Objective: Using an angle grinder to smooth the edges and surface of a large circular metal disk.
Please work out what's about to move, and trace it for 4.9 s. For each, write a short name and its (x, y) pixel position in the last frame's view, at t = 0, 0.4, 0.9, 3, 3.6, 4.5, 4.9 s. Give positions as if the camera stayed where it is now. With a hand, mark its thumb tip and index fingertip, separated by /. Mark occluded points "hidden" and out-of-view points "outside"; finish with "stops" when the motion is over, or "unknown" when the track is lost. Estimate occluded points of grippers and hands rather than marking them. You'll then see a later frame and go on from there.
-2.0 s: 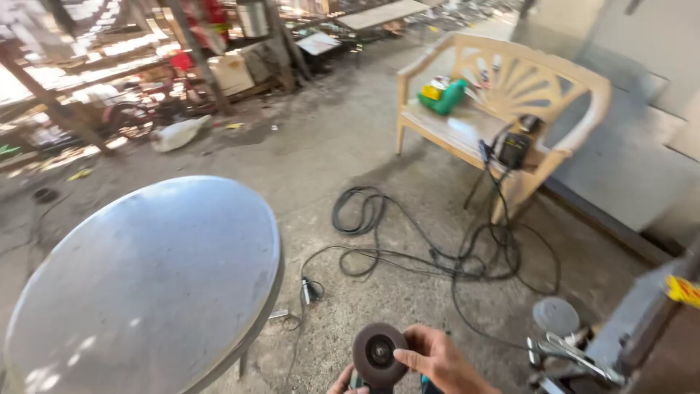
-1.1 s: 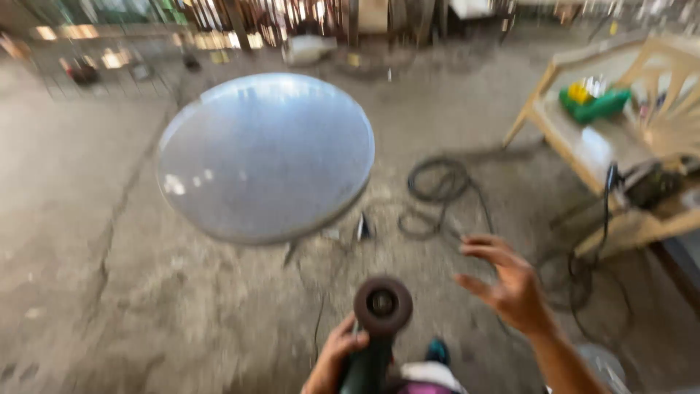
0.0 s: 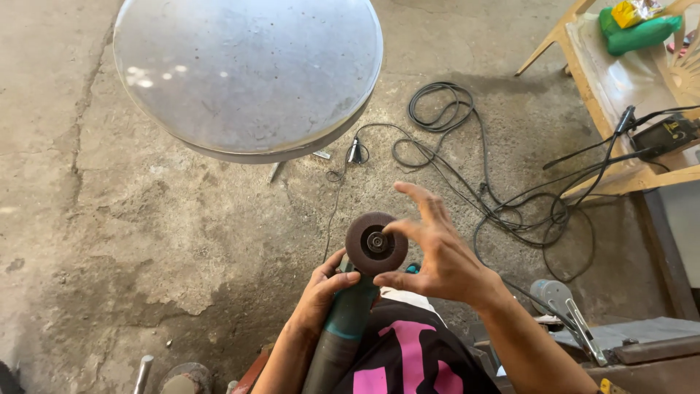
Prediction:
teal angle grinder: (348, 315) (348, 308) (381, 272) (599, 277) (681, 280) (412, 282) (399, 303)
worn dark brown sanding disc: (376, 243) (380, 238) (422, 219) hidden hidden hidden hidden
flap disc with white inner ring: hidden hidden hidden hidden hidden (446, 212) (432, 231)
small metal lock nut: (376, 242) (380, 236) (425, 220) hidden hidden hidden hidden
left hand: (354, 276)/(360, 245) (354, 271)/(362, 242) (392, 249)/(401, 234) (604, 274)/(587, 267) outside/(662, 266) (438, 250)/(422, 215) (423, 269)/(406, 230)
right hand: (379, 287)/(387, 227) (381, 277)/(373, 227) (416, 236)/(423, 213) outside outside (463, 210)/(461, 218) (447, 225)/(449, 234)

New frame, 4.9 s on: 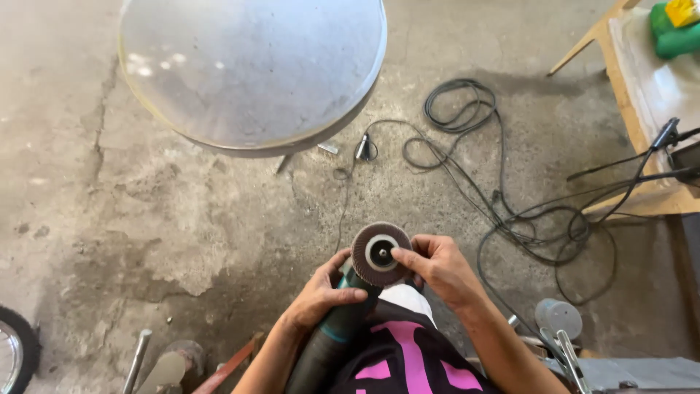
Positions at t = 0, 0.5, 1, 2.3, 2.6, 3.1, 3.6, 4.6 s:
teal angle grinder: (337, 323) (324, 342) (321, 345) stops
flap disc with white inner ring: (382, 253) (362, 264) (358, 268) (357, 265) (356, 264) (352, 266) (356, 267) (361, 268)
small metal lock nut: hidden (438, 252) (353, 271) (353, 267) (352, 266) (358, 263) (360, 265) (362, 269)
left hand: (362, 293)/(362, 247) (345, 311)/(352, 265) (342, 312)/(348, 263) (339, 307)/(343, 259) stops
right hand: (396, 249)/(399, 257) (436, 259)/(432, 239) (349, 288)/(347, 263) (354, 280)/(355, 252) (356, 279)/(358, 254) (356, 297)/(359, 253) (367, 261)/(373, 224) (371, 263)/(377, 218)

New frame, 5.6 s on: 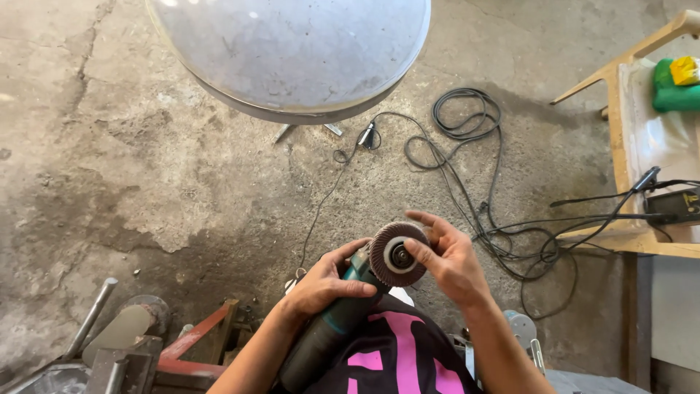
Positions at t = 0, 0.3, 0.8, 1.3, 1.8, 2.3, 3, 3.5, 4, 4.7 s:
teal angle grinder: (337, 317) (340, 321) (342, 321) (434, 239) (524, 167) (537, 131) (444, 86) (415, 61) (410, 55) (423, 40)
flap disc with white inner ring: (399, 254) (405, 262) (411, 266) (522, 245) (604, 76) (568, 47) (461, 36) (423, 30) (418, 36) (428, 22)
small metal lock nut: (401, 256) (406, 264) (413, 270) (520, 254) (598, 76) (563, 45) hidden hidden hidden hidden
left hand: (371, 293)/(374, 243) (374, 298)/(377, 246) (379, 304)/(384, 249) (449, 282)/(442, 151) (487, 249)/(479, 220) (518, 189)/(508, 192) (287, 15)/outside outside outside outside
right hand: (407, 245)/(407, 217) (412, 252)/(410, 232) (428, 256)/(425, 240) (411, 277)/(413, 230) (578, 172)/(523, 126) (595, 107)/(531, 104) (463, 62)/(455, 77) (415, 38)/(415, 61) (410, 35)/(414, 62) (422, 21)/(427, 48)

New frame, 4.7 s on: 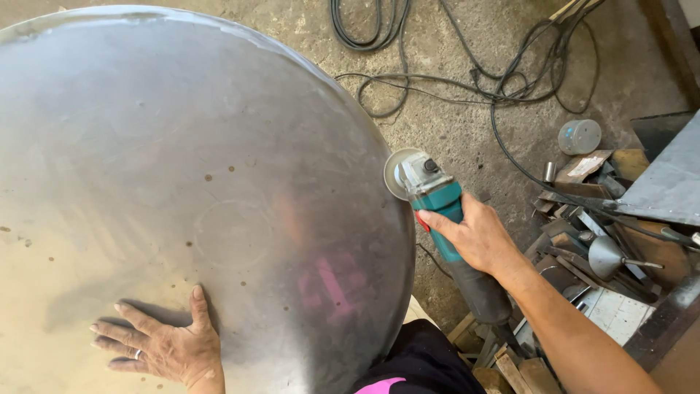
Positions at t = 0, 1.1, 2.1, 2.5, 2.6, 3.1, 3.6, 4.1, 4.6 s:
teal angle grinder: (448, 230) (479, 298) (476, 277) (477, 274) (475, 274) (475, 289) (464, 247) (447, 206) (481, 268)
flap disc with white inner ring: (405, 174) (438, 235) (426, 219) (422, 214) (422, 217) (422, 227) (411, 192) (390, 155) (425, 211)
left hand: (200, 290)/(114, 305) (215, 298)/(159, 307) (448, 249)/(458, 256) (445, 249)/(455, 259) (445, 252)/(453, 260) (444, 261)/(455, 265) (430, 222)/(444, 235) (413, 182)/(427, 196) (447, 242)/(459, 256)
right hand: (425, 216)/(443, 210) (459, 285)/(473, 273) (462, 251)/(466, 243) (460, 249)/(464, 242) (462, 251)/(461, 240) (458, 261)/(457, 252) (446, 221)/(447, 219) (428, 180)/(432, 183) (462, 241)/(464, 240)

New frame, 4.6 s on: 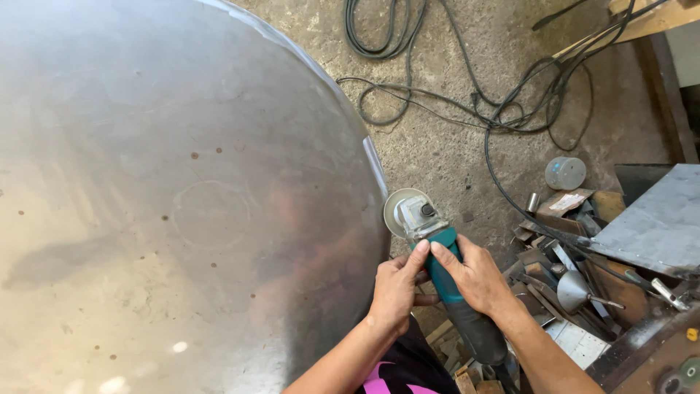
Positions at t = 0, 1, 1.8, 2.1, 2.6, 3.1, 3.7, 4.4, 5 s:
teal angle grinder: (451, 274) (416, 171) (443, 232) (423, 177) (405, 139) (449, 237) (411, 155) (382, 106) (429, 184)
flap disc with white inner ring: (406, 211) (363, 117) (394, 175) (370, 128) (346, 92) (397, 179) (353, 106) (316, 61) (372, 134)
left hand: (422, 243)/(432, 259) (383, 142)/(400, 162) (413, 202)/(426, 219) (389, 150)/(407, 168) (368, 109)/(390, 133) (417, 200)/(429, 219) (374, 123)/(395, 145) (337, 72)/(366, 100) (395, 151)/(414, 174)
right hand: (436, 244)/(439, 245) (398, 142)/(406, 150) (427, 202)/(431, 207) (404, 149)/(411, 160) (383, 108)/(393, 123) (432, 202)/(433, 208) (390, 121)/(399, 137) (353, 69)/(366, 89) (412, 152)/(418, 165)

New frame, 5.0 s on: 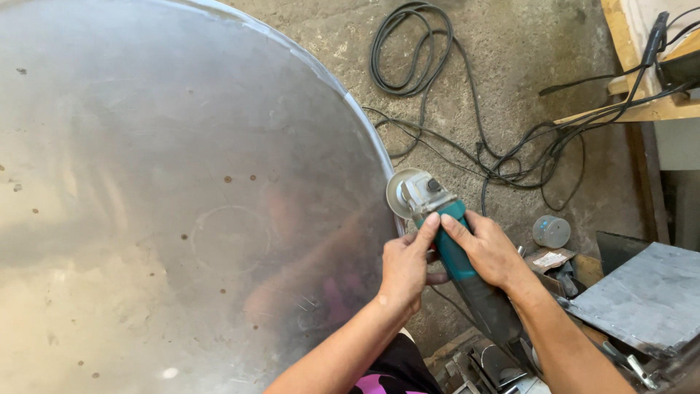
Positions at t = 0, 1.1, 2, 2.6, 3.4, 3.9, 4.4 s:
teal angle grinder: (457, 252) (399, 127) (437, 179) (403, 131) (457, 222) (406, 127) (447, 176)
flap disc with white inner ring: (408, 193) (335, 76) (376, 125) (337, 80) (403, 165) (342, 76) (383, 129)
left hand: (433, 218)/(441, 237) (356, 88)/(379, 119) (401, 141)/(417, 167) (357, 86)/(382, 121) (426, 183)/(439, 204) (363, 87)/(386, 120) (407, 140)/(424, 163)
right hand: (446, 219)/(444, 228) (373, 88)/(383, 106) (416, 142)/(417, 156) (376, 88)/(387, 111) (441, 185)/(441, 198) (378, 87)/(390, 109) (422, 141)/(428, 155)

